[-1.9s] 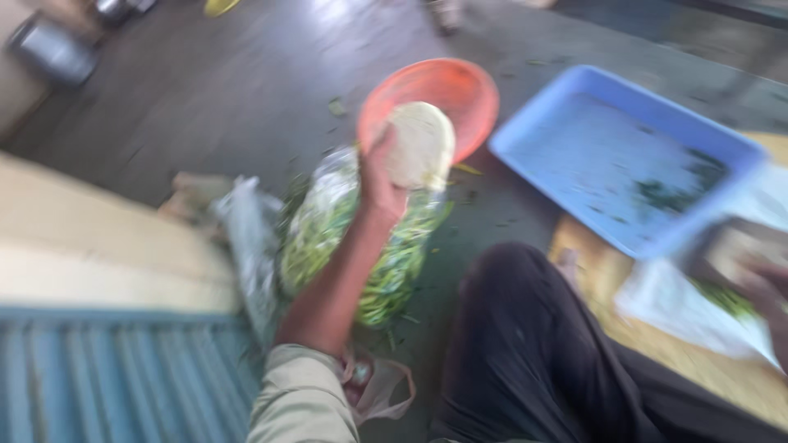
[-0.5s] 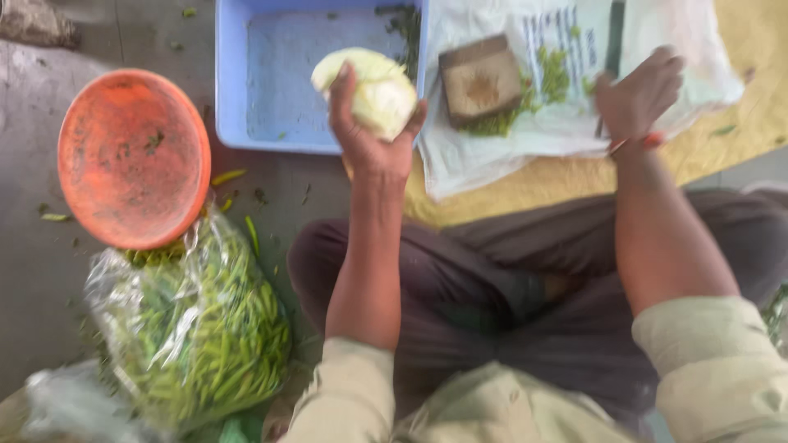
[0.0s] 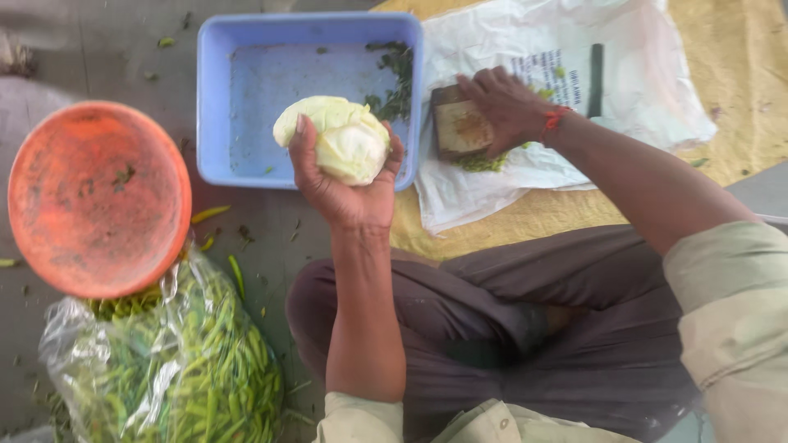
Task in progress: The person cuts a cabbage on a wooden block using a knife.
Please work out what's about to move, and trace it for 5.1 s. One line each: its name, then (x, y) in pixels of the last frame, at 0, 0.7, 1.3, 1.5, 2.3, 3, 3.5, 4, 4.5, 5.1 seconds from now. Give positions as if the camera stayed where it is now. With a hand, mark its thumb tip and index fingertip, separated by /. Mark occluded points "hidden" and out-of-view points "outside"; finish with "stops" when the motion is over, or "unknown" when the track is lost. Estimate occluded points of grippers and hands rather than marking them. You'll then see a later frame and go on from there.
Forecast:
pale green cabbage chunk: (336, 138) (343, 143) (343, 141) (289, 149) (257, 157) (250, 161) (173, 188) (192, 182) (200, 179) (174, 208)
wooden block: (465, 121) (693, 49) (645, 84) stops
handful of chopped green chilies: (483, 161) (483, 161) (483, 161) (483, 161) (460, 163) (457, 164) (458, 165) hidden hidden (480, 98)
left hand: (300, 129)/(325, 111) (312, 129)/(331, 116) (308, 130)/(331, 114) (250, 142)/(277, 116) (214, 152)/(241, 128) (212, 156)/(235, 130) (122, 196)/(148, 164) (146, 182)/(168, 163) (160, 173)/(178, 158) (128, 216)/(155, 191)
right hand: (491, 159)/(464, 80) (632, 82)/(725, 20) (519, 120)/(539, 79) (518, 122)/(542, 68) (469, 154)/(472, 98) (474, 157)/(464, 132) (475, 167)/(458, 135) (457, 164)/(450, 150) (466, 145)/(462, 135) (481, 65)/(483, 75)

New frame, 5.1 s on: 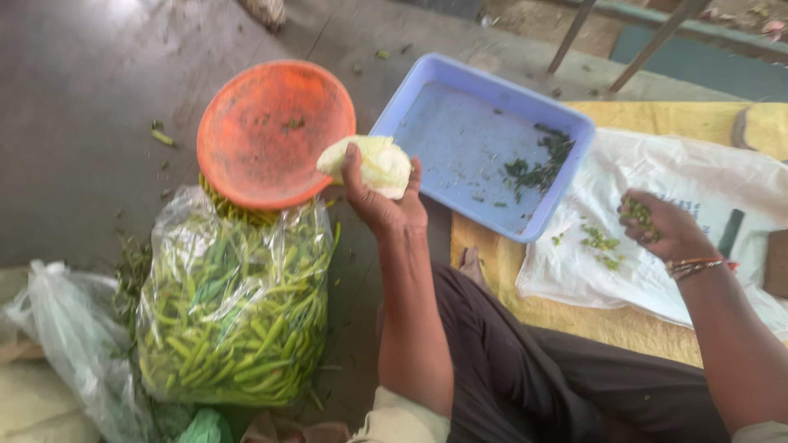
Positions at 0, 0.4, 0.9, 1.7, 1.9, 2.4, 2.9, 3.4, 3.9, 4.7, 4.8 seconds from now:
pale green cabbage chunk: (369, 165) (362, 169) (358, 168) (392, 168) (397, 166) (409, 160) (414, 165) (415, 168) (414, 166) (357, 166) (354, 167)
handful of chopped green chilies: (639, 217) (452, 149) (399, 148) (412, 151) stops
handful of chopped green chilies: (600, 244) (600, 244) (600, 244) (600, 244) (600, 244) (573, 238) hidden hidden hidden (513, 163) (465, 158)
left hand: (348, 152)/(356, 145) (341, 158)/(346, 151) (335, 157)/(340, 150) (386, 154)/(372, 151) (394, 152)/(376, 148) (413, 148)/(392, 139) (416, 153)/(398, 144) (419, 151)/(387, 145) (420, 148)/(389, 144) (348, 152)/(330, 154) (340, 152)/(324, 155)
right hand: (624, 193)/(621, 201) (444, 137)/(449, 149) (420, 155)/(419, 154) (640, 279)/(644, 259) (642, 259)/(643, 234) (582, 241)/(592, 210) (574, 248)/(577, 241) (573, 246)/(582, 246) (565, 240)/(574, 240) (506, 146)/(516, 161) (452, 136)/(459, 154)

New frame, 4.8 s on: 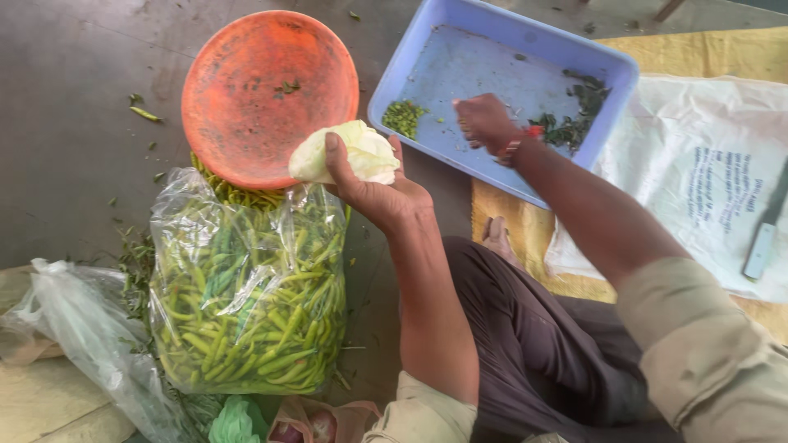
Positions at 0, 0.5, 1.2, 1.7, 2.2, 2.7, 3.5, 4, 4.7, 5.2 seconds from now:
pale green cabbage chunk: (348, 155) (361, 150) (384, 154) (397, 148) (660, 208) (637, 238) (680, 272) (660, 265) (702, 266) (621, 260)
large outer cabbage leaves: hidden hidden hidden hidden hidden hidden (690, 252) (660, 240) (740, 243) outside
small cabbage leaf scrap: hidden hidden hidden hidden hidden hidden outside (731, 283) stops
left hand: (330, 141)/(312, 143) (349, 138)/(338, 133) (382, 134)/(348, 143) (406, 130)/(363, 131) (723, 229)/(642, 174) (636, 196)/(644, 220) (681, 273)/(695, 263) (659, 275)/(664, 255) (710, 267)/(732, 231) (631, 250)/(633, 239)
right hand: (454, 103)/(463, 123) (595, 126)/(589, 124) (594, 241)/(591, 239) (539, 132)/(543, 116) (662, 269)/(702, 190) (664, 254)/(675, 221) outside (756, 262)/(746, 267) outside outside

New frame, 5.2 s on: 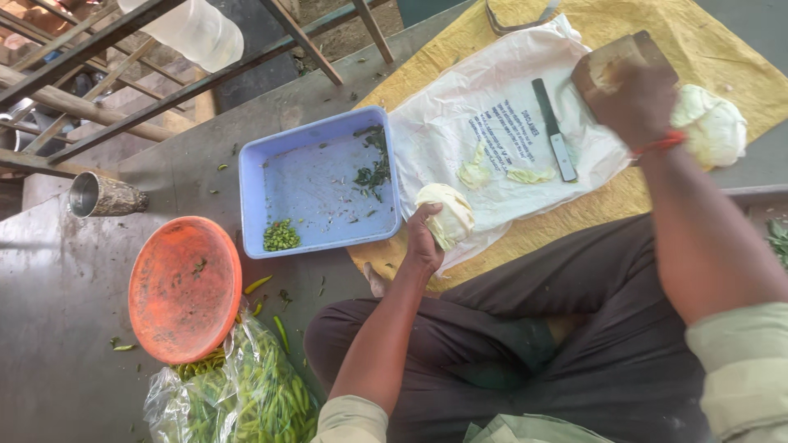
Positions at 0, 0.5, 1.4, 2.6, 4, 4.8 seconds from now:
pale green cabbage chunk: (445, 214) (448, 219) (433, 223) (424, 155) (434, 154) (428, 151)
wooden block: (622, 71) (622, 71) (493, 97) (436, 150) stops
kitchen knife: (554, 129) (551, 117) (491, 80) (486, 131) (456, 158) (468, 162)
left hand: (436, 206)/(447, 193) (449, 210)/(449, 199) (434, 210)/(438, 208) (444, 152)/(415, 141) (448, 183)/(433, 141) (453, 174)/(432, 136)
right hand: (601, 103)/(630, 93) (559, 128)/(566, 130) (508, 134)/(534, 56) (488, 154)/(492, 155) (472, 190)/(479, 185) (493, 190)/(507, 193)

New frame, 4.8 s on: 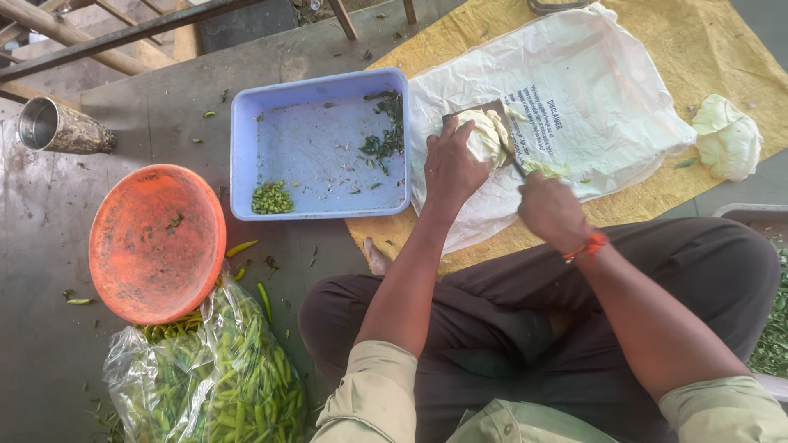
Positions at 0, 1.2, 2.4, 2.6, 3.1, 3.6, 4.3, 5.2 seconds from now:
pale green cabbage chunk: (478, 138) (472, 137) (417, 199) stops
kitchen knife: (510, 155) hidden (519, 111) (510, 106) (516, 94) (523, 116) (492, 119) (508, 146)
small cabbage wedge: hidden (497, 125) (486, 144) (487, 138) (482, 126) (477, 136) (484, 133) (490, 145)
left hand: (486, 164)/(471, 121) (482, 166)/(452, 113) (472, 153)/(468, 131) (475, 145)/(476, 125) (493, 149)/(489, 123) (484, 144)/(479, 127) (485, 150)/(478, 136) (481, 153)/(482, 142)
right hand: (521, 186)/(534, 190) (492, 132)/(507, 127) (494, 134)/(512, 125) (489, 127)/(502, 124) (517, 120)/(532, 111) (519, 127)/(527, 121) (494, 153)/(500, 153) (509, 168)/(515, 176)

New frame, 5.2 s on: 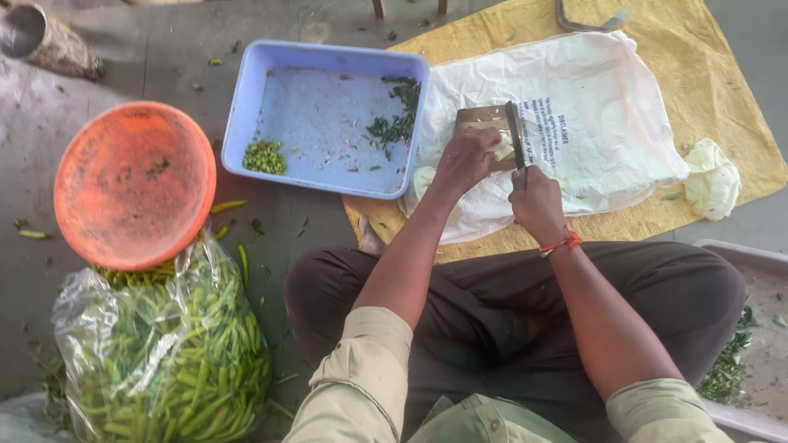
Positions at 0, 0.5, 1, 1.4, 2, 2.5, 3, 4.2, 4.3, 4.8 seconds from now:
kitchen knife: (518, 150) (523, 141) (514, 137) (513, 124) (514, 110) (505, 118) (498, 135) (491, 162) (492, 157) (521, 131)
small cabbage wedge: (501, 145) (497, 133) (491, 132) (492, 131) (480, 141) (484, 138) (487, 139) (498, 144) (497, 140) (497, 137)
left hand: (491, 151)/(494, 141) (488, 145)/(490, 127) (502, 137)/(481, 127) (489, 142)/(482, 119) (467, 145)/(460, 128) (471, 141)/(469, 125) (478, 143)/(483, 128) (486, 141)/(485, 134) (484, 142)/(483, 136) (498, 153)/(489, 139)
right hand: (515, 172)/(518, 182) (517, 168)/(520, 178) (511, 164)/(512, 173) (501, 151)/(507, 148) (489, 135)/(499, 146) (488, 150)/(492, 150) (494, 163)/(502, 165) (483, 207)/(500, 189) (483, 206)/(495, 194) (508, 164)/(512, 167)

